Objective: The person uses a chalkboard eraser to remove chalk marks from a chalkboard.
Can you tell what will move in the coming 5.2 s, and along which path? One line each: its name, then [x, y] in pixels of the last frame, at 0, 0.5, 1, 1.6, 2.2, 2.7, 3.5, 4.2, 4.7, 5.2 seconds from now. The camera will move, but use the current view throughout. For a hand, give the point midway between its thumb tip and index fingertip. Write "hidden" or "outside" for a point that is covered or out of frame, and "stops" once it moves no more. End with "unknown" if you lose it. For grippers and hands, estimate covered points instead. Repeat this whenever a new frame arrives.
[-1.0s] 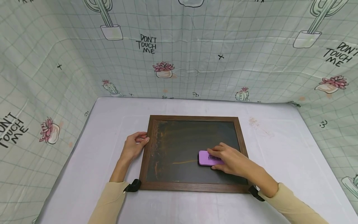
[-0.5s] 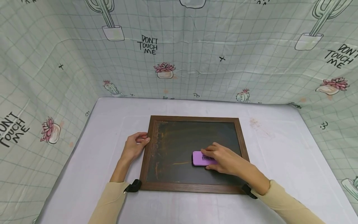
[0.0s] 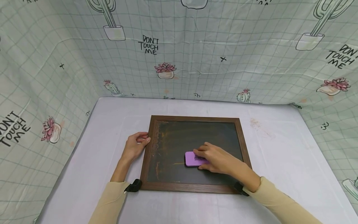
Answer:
purple chalkboard eraser: [198, 159] [189, 160] [179, 163] [184, 162] [195, 161] [206, 161] [221, 162] [224, 158] [229, 148] [235, 139]
right hand: [197, 159] [188, 161] [179, 164] [184, 163] [195, 161] [206, 161] [219, 162] [222, 157] [226, 147] [233, 139]

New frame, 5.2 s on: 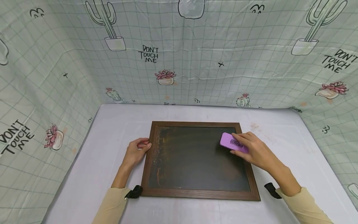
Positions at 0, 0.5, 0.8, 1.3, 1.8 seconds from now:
purple chalkboard eraser: [234, 143] [242, 135] [247, 131] [257, 126] [264, 125]
right hand: [233, 143] [241, 135] [245, 132] [255, 127] [263, 125]

